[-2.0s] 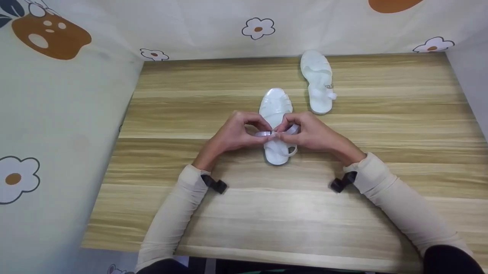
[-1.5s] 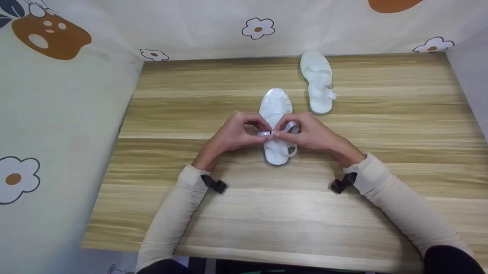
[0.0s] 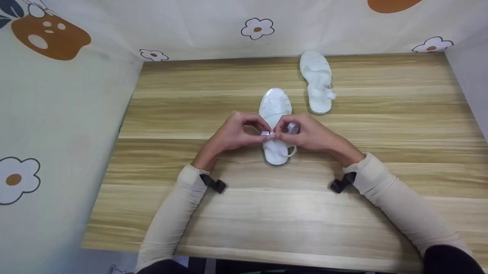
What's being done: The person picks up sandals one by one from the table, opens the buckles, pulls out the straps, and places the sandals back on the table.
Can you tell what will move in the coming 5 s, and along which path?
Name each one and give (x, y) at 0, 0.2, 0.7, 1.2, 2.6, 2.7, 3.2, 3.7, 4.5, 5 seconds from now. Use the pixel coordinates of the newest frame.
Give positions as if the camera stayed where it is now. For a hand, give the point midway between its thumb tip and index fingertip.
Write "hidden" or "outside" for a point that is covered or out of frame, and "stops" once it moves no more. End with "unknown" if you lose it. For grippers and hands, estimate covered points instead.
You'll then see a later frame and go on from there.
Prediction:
white strappy sandal: (275, 126) (275, 125) (275, 126) (276, 126) (275, 126) (275, 126) (275, 126) (275, 125) (276, 97) (272, 88)
left hand: (268, 137) (268, 137) (267, 137) (267, 136) (260, 124) (259, 123) (258, 123) (260, 124) (259, 108) (257, 96)
right hand: (274, 139) (272, 138) (273, 139) (277, 137) (283, 115) (283, 116) (283, 126) (282, 128) (282, 106) (276, 93)

